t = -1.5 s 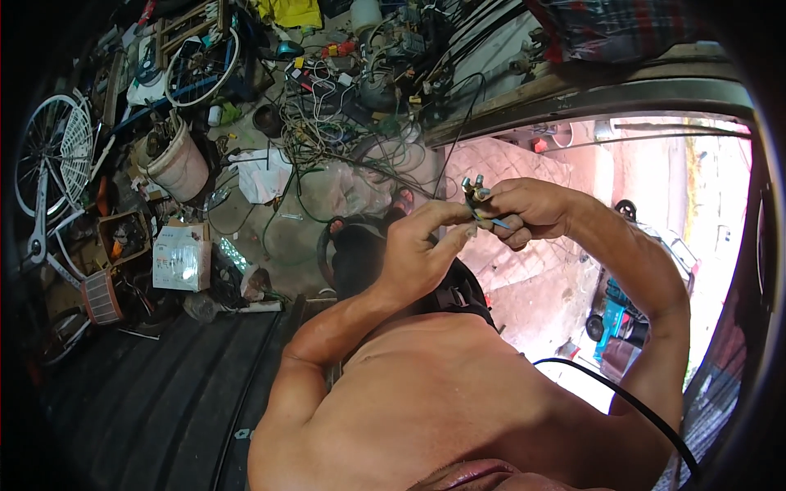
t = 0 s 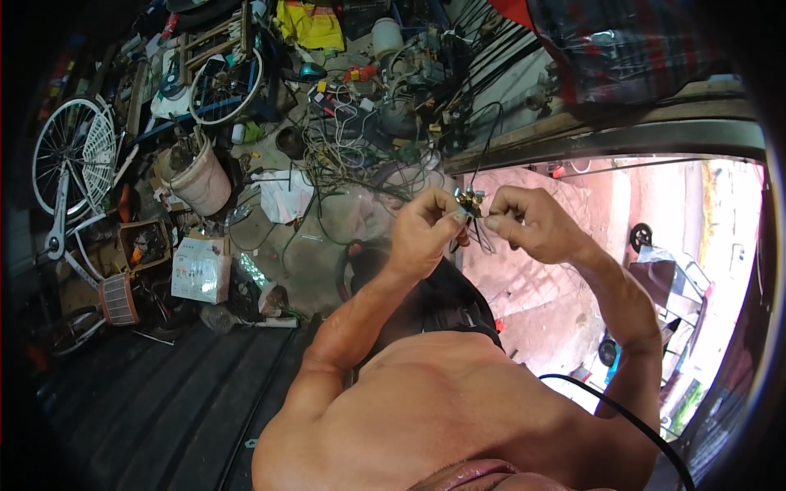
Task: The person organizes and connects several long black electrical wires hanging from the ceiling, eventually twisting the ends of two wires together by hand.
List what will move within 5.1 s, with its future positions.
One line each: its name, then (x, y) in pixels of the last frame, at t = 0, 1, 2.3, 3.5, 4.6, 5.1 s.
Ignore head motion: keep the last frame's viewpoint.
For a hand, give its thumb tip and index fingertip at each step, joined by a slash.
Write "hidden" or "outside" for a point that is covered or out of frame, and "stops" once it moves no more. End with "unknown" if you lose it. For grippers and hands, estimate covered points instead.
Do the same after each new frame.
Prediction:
bunch of long black cables with metal ends: (473, 211) hidden (659, 19) (658, 76) hidden hidden

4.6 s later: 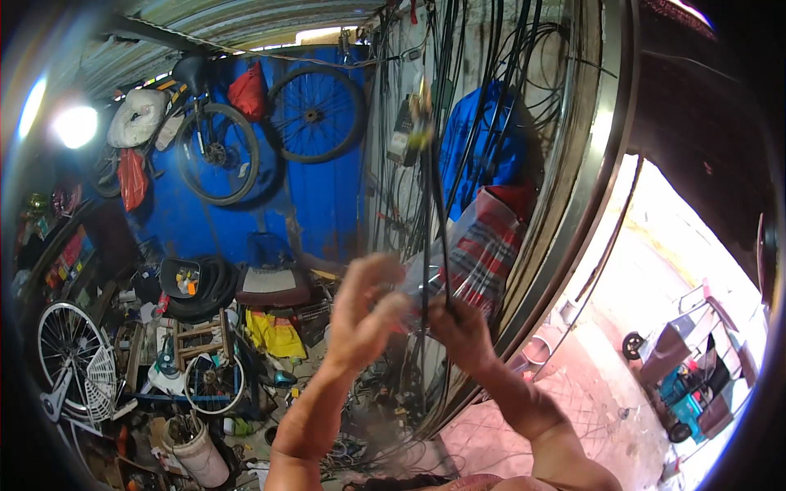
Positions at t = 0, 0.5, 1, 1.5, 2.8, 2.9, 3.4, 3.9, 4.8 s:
bunch of long black cables with metal ends: (440, 227) (436, 257) (430, 214) (282, 245) (388, 179) (389, 176) (348, 174) (364, 171) (490, 116)
left hand: (395, 298)/(391, 264) (412, 283)/(434, 286) (408, 267)/(424, 275) (334, 26)/(337, 53) outside outside outside outside (509, 46)/(493, 30)
right hand: (428, 306)/(423, 314) (431, 145)/(412, 157) (440, 115)/(428, 130) (561, 136)/(562, 130) (562, 153)/(567, 147) stops

